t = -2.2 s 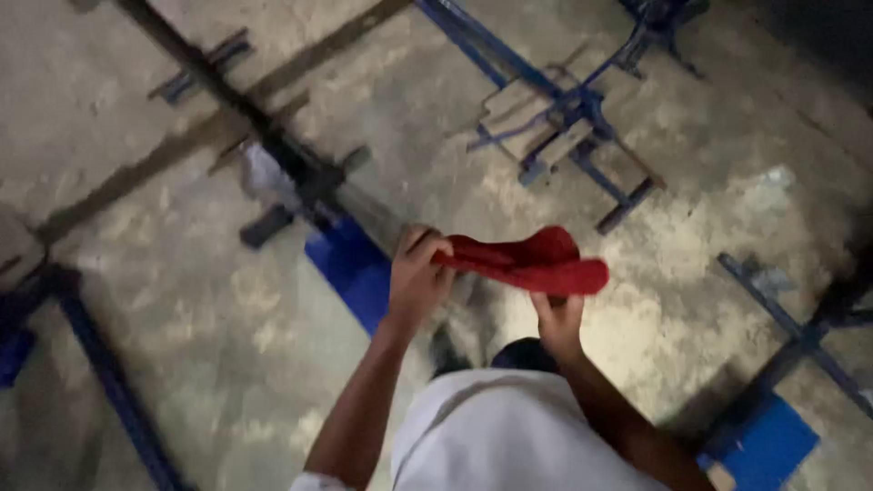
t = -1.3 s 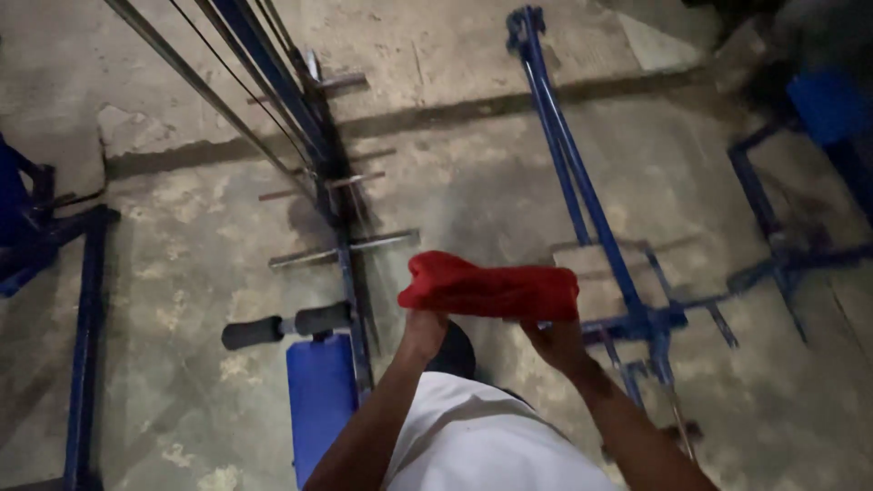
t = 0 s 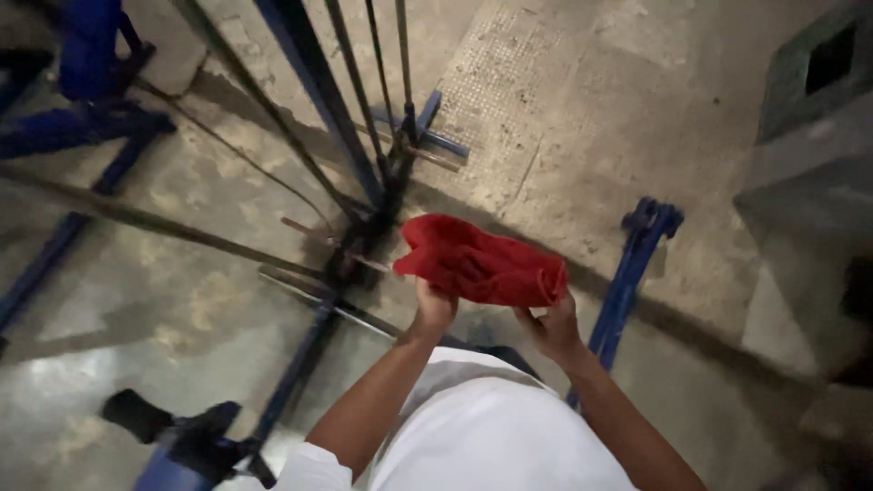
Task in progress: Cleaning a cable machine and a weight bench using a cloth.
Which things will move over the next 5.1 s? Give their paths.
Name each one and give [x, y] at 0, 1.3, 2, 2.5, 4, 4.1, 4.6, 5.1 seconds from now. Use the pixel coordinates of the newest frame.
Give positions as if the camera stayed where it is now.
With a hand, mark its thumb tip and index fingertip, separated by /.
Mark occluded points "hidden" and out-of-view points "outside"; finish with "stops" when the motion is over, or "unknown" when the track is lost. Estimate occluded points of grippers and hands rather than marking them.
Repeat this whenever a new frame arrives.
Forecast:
red cloth: [480, 265] outside outside outside outside outside outside outside
left hand: [432, 262]/[446, 248] outside outside outside outside outside outside outside
right hand: [515, 303]/[520, 285] outside outside outside outside outside outside outside

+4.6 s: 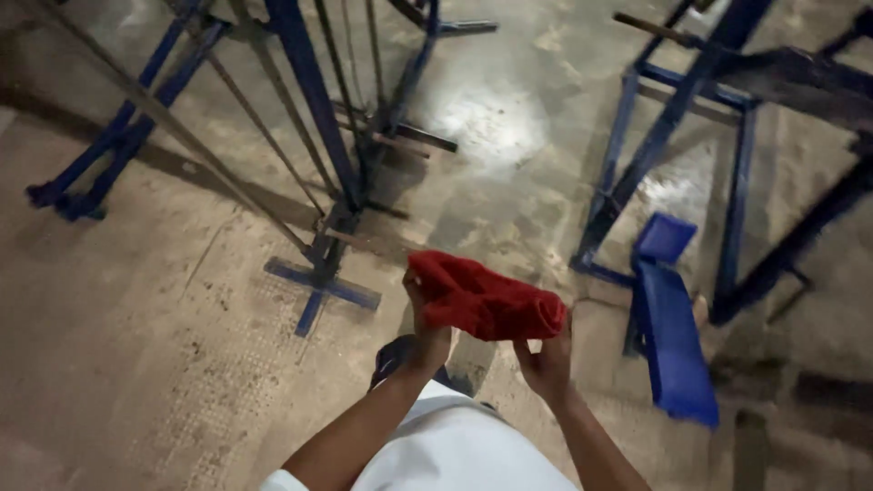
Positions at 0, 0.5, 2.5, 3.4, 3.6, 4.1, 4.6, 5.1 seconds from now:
red cloth: [484, 300] [448, 165] outside outside outside outside outside outside
left hand: [447, 314]/[434, 285] [396, 168]/[361, 158] outside outside outside outside outside outside
right hand: [516, 334]/[524, 316] [468, 196]/[489, 165] outside outside unknown

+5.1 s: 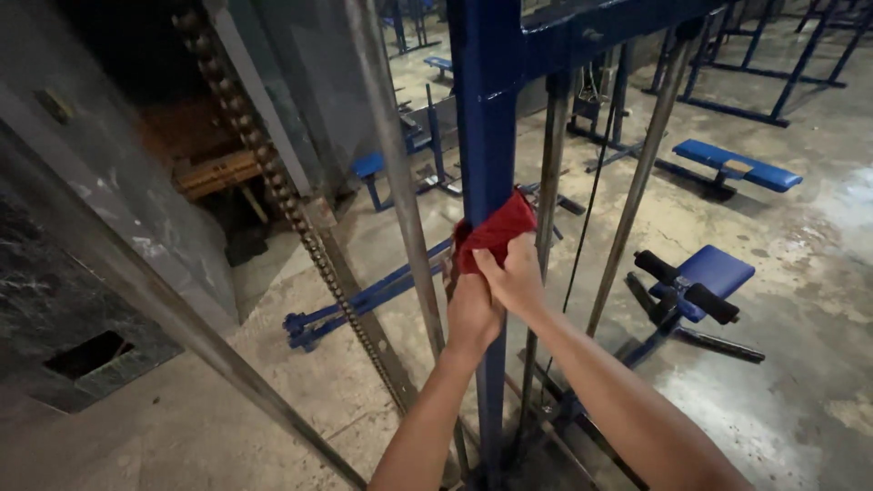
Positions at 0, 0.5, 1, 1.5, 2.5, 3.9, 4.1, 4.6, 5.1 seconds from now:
red cloth: [494, 232] [497, 152] [491, 302] [494, 261] [496, 286] [559, 44] [562, 22] [555, 88] [556, 77]
left hand: [501, 273]/[497, 248] [488, 187]/[471, 167] [493, 308]/[480, 286] [495, 269]/[472, 237] [496, 314]/[496, 297] [579, 144]/[575, 111] [615, 78]/[601, 22] [595, 27]/outside [588, 39]/outside
right hand: [477, 245]/[481, 235] [493, 164]/[490, 153] [498, 304]/[501, 290] [504, 265]/[506, 248] [495, 276]/[498, 244] [538, 83]/[557, 20] [540, 48]/outside [531, 44]/[542, 35] [566, 28]/[565, 17]

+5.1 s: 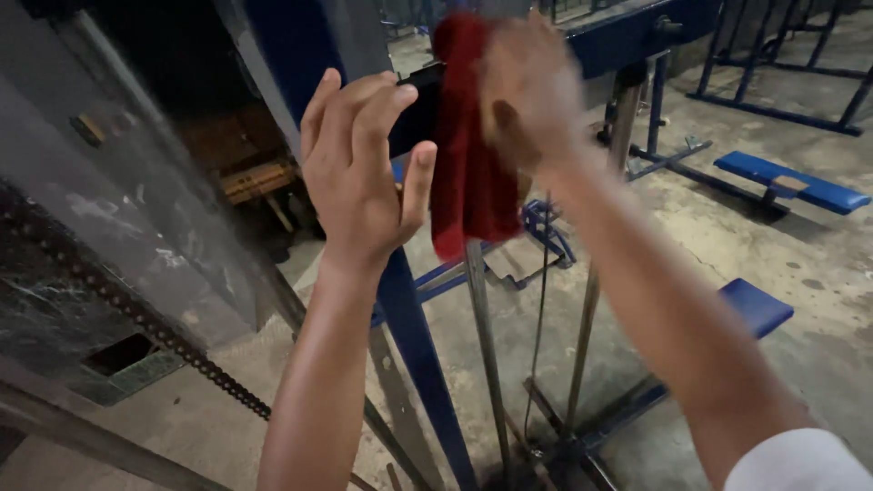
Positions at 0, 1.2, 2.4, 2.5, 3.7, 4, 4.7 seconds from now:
red cloth: [471, 143] [585, 63] [612, 97] [620, 86] [664, 86] [674, 86] [733, 80]
left hand: [430, 135]/[405, 89] [474, 113]/[453, 53] [587, 55]/[581, 8] [582, 57]/[578, 6] [575, 57]/[574, 49] [594, 56]/[599, 21] [593, 49]/[599, 5]
right hand: [477, 89]/[474, 77] [566, 79]/[597, 38] [655, 19]/outside [693, 24]/outside [659, 35]/[656, 53] [705, 39]/[686, 45] [740, 78]/[815, 79]

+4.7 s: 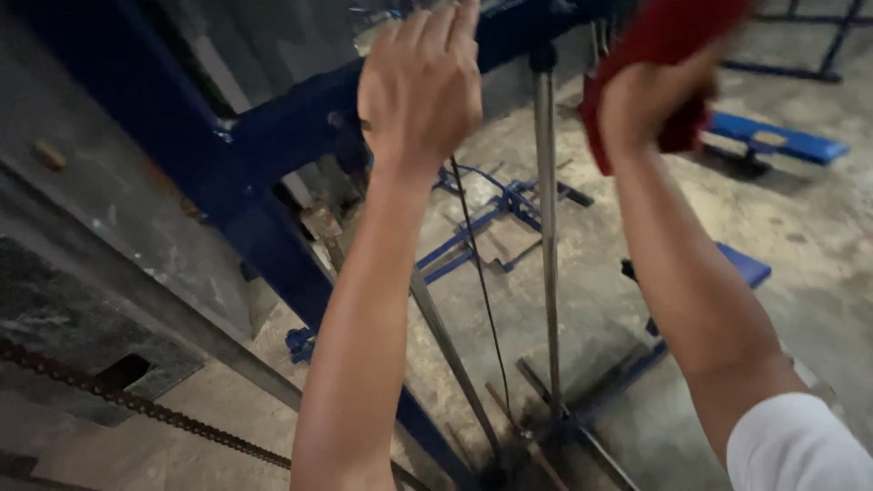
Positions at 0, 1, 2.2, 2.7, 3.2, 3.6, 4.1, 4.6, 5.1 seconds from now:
red cloth: [655, 55] [697, 91] hidden outside outside outside [578, 74] [558, 122] [311, 227]
left hand: [469, 43]/outside [502, 47]/outside [544, 8]/outside [548, 10]/outside [559, 7]/outside [553, 17]/outside [507, 182]/[522, 163] [407, 297]/[413, 287] [295, 359]/[278, 342]
right hand: [661, 52]/[736, 47] [698, 83]/[743, 20] unknown

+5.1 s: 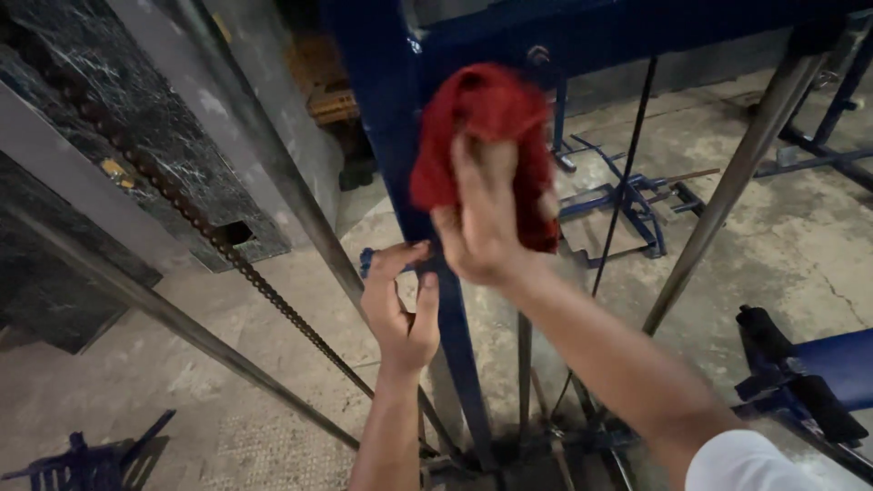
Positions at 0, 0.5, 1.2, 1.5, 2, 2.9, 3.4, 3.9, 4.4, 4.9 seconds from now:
red cloth: [483, 150] [548, 110] [547, 139] [578, 133] [398, 124] [505, 242] [520, 285] [402, 238] [362, 246] [348, 119]
left hand: [429, 272]/[420, 251] [429, 284]/[418, 263] [449, 285]/[437, 266] [427, 270]/[410, 241] [386, 256]/[365, 211] [486, 254]/[478, 229] [494, 271]/[484, 247] [398, 260]/[371, 276] [292, 197]/[334, 183] [406, 125]/[339, 53]
right hand: [442, 202]/[465, 143] [506, 127]/[584, 56] [561, 124]/[580, 65] [558, 48]/[601, 1] [370, 4]/[392, 32] [451, 184]/[438, 98] [452, 227]/[395, 161] [361, 184]/[361, 128] [334, 118]/[343, 61] [387, 34]/[389, 10]

